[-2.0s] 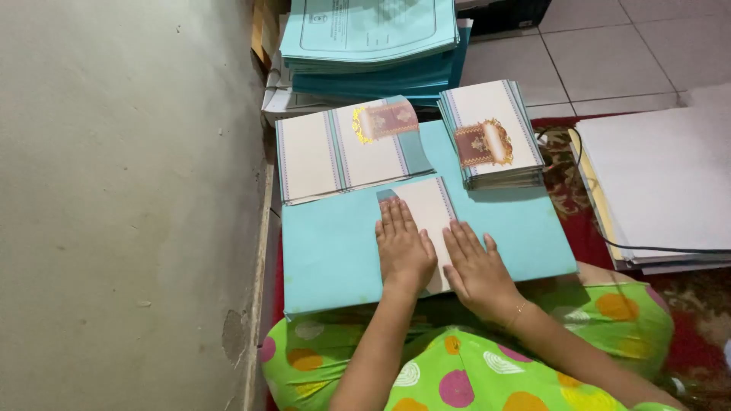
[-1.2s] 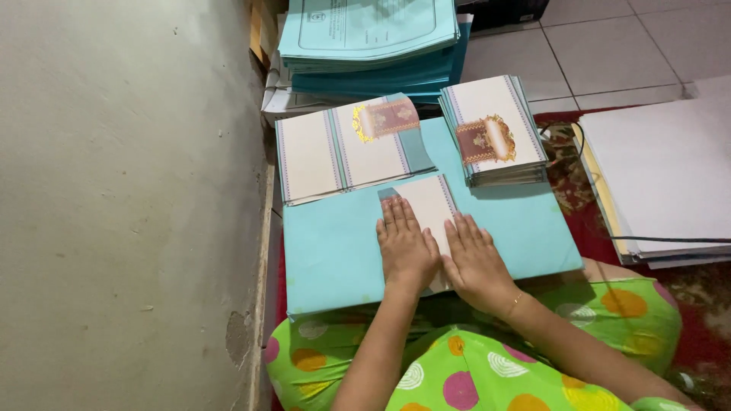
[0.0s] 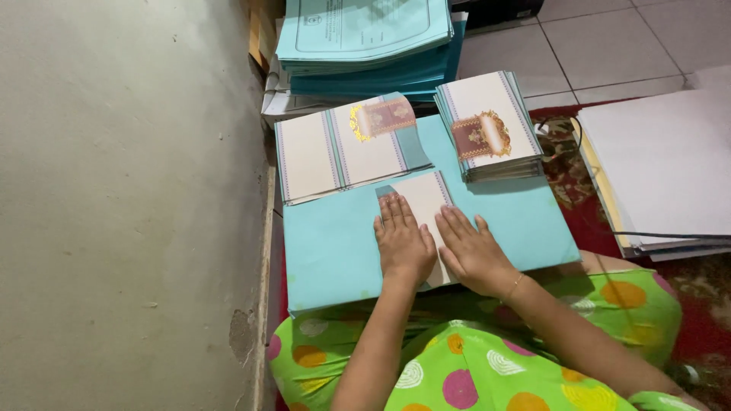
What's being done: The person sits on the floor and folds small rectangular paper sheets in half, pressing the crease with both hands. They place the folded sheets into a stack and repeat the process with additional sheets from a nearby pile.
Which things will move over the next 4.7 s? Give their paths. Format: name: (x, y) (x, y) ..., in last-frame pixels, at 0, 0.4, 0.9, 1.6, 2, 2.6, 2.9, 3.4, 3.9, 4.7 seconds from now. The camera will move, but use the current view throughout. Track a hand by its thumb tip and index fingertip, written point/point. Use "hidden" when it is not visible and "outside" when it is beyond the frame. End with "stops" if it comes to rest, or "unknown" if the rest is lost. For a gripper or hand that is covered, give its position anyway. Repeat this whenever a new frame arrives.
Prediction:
cream and teal invitation card: (421, 229) (422, 230) (425, 228) (434, 241) (431, 239) (425, 239) (424, 237) (424, 240) stops
left hand: (425, 228)/(401, 199) (426, 227)/(402, 199) (425, 226)/(402, 198) (435, 252)/(413, 245) (412, 237)/(381, 215) (402, 241)/(384, 214) (408, 240)/(389, 214) (428, 241)/(408, 214) (390, 243)/(364, 219) (430, 248)/(411, 217)
right hand: (440, 250)/(435, 219) (442, 257)/(436, 224) (428, 224)/(425, 195) (436, 232)/(435, 208) (451, 225)/(461, 196) (444, 231)/(440, 204) (440, 230)/(436, 202) (431, 235)/(429, 206) (456, 226)/(459, 197) (435, 239)/(430, 212)

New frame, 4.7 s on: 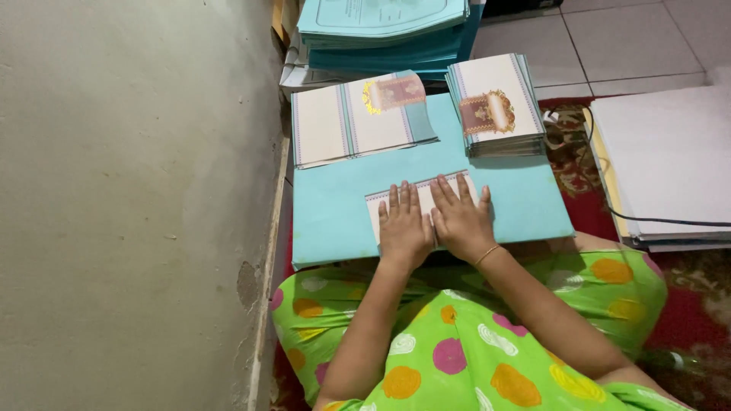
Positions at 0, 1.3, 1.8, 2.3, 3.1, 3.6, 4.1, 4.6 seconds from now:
left hand: (428, 216)/(413, 187) (411, 209)/(400, 179) (410, 207)/(402, 180) (412, 206)/(401, 178) (414, 201)/(400, 177) (415, 202)/(396, 180) (446, 236)/(435, 199) (418, 205)/(404, 179)
right hand: (435, 211)/(432, 185) (413, 202)/(408, 178) (440, 191)/(442, 167) (416, 229)/(408, 201) (417, 206)/(408, 181) (419, 199)/(420, 171) (433, 190)/(435, 163) (434, 189)/(434, 164)

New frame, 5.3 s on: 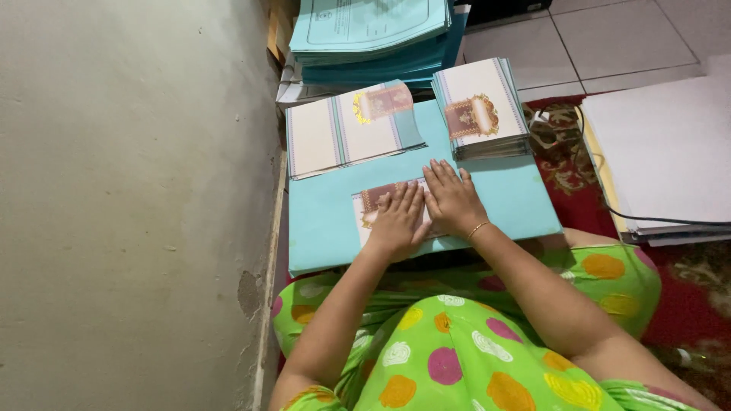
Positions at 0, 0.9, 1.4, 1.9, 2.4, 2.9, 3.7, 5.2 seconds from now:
cream and teal invitation card: (410, 212) (411, 211) (409, 210) (409, 210) (404, 214) (404, 206) (500, 84) (476, 96)
left hand: (431, 223)/(421, 190) (409, 206)/(394, 183) (391, 201)/(365, 183) (401, 204)/(381, 175) (399, 213)/(382, 184) (386, 189)/(386, 180) (450, 137)/(432, 112) (422, 140)/(407, 121)
right hand: (425, 193)/(423, 170) (425, 194)/(423, 172) (426, 192)/(423, 172) (424, 193)/(421, 173) (413, 208)/(416, 173) (457, 175)/(460, 149) (508, 63)/(542, 10) (456, 92)/(464, 67)

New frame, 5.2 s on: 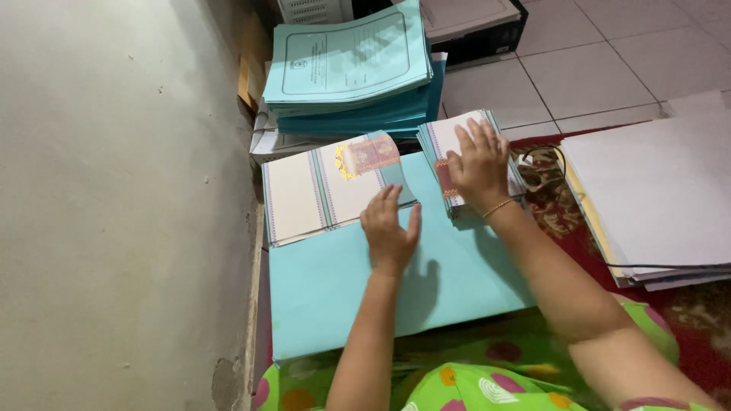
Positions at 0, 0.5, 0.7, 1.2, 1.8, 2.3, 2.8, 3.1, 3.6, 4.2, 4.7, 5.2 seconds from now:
cream and teal invitation card: (336, 186) (338, 215) (356, 252) (385, 301) (381, 290) stops
left hand: (420, 207)/(401, 187) (357, 259)/(341, 236) (367, 299)/(360, 278) (394, 350)/(395, 345) (405, 283)/(370, 256) (402, 278)/(367, 252) (400, 278)/(366, 252) (401, 280)/(367, 253) (402, 277)/(363, 249) (423, 357)/(428, 314) (424, 400)/(428, 324) (421, 380)/(408, 301)
right hand: (449, 154)/(456, 129) (391, 237)/(389, 224) (419, 276)/(416, 267) (462, 344)/(455, 327) (426, 301)/(430, 262) (432, 329)/(432, 284) (408, 264)/(414, 229) (426, 315)/(428, 273) (432, 333)/(431, 287) (403, 250)/(405, 220) stops

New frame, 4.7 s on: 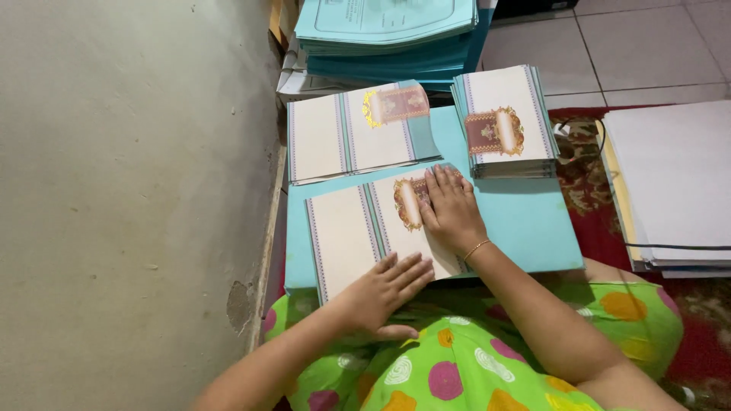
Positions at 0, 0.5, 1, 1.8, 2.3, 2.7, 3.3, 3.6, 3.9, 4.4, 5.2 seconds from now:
left hand: (421, 338)/(436, 272) (421, 321)/(418, 249) (413, 296)/(406, 230) (409, 209)/(370, 189) (408, 208)/(371, 188) (408, 210)/(371, 188) (407, 209)/(371, 187) (433, 262)/(411, 222) (393, 243)/(384, 199) (405, 268)/(402, 216) (428, 281)/(410, 222)
right hand: (420, 201)/(426, 172) (422, 202)/(425, 174) (421, 200)/(424, 174) (431, 288)/(444, 242) (421, 234)/(435, 196) (411, 204)/(428, 172) (411, 201)/(427, 171) (413, 192)/(425, 166) (419, 189)/(425, 168) stops

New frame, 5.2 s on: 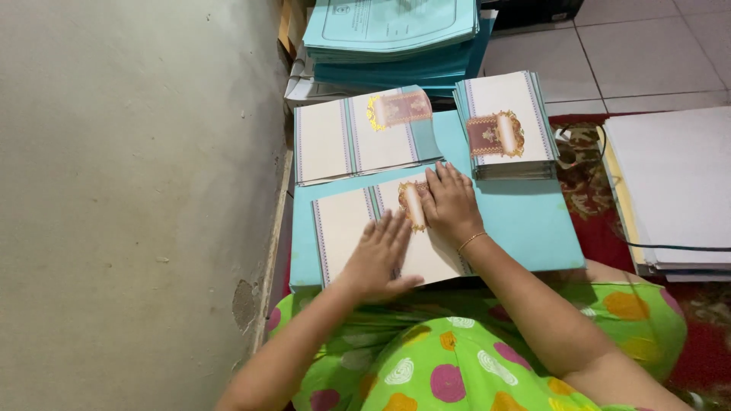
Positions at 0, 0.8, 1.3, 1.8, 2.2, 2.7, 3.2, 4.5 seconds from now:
cream and teal invitation card: (396, 233) (398, 234) (440, 213) (422, 229) (420, 226) (423, 229) stops
left hand: (428, 279)/(410, 223) (366, 300)/(342, 256) (483, 295)/(434, 222) (376, 221)/(351, 199) (414, 215)/(387, 193) (404, 204)/(377, 183) (417, 220)/(394, 193) (410, 206)/(383, 183)
right hand: (421, 190)/(427, 172) (426, 190)/(426, 176) (445, 179)/(431, 173) (412, 202)/(412, 182) stops

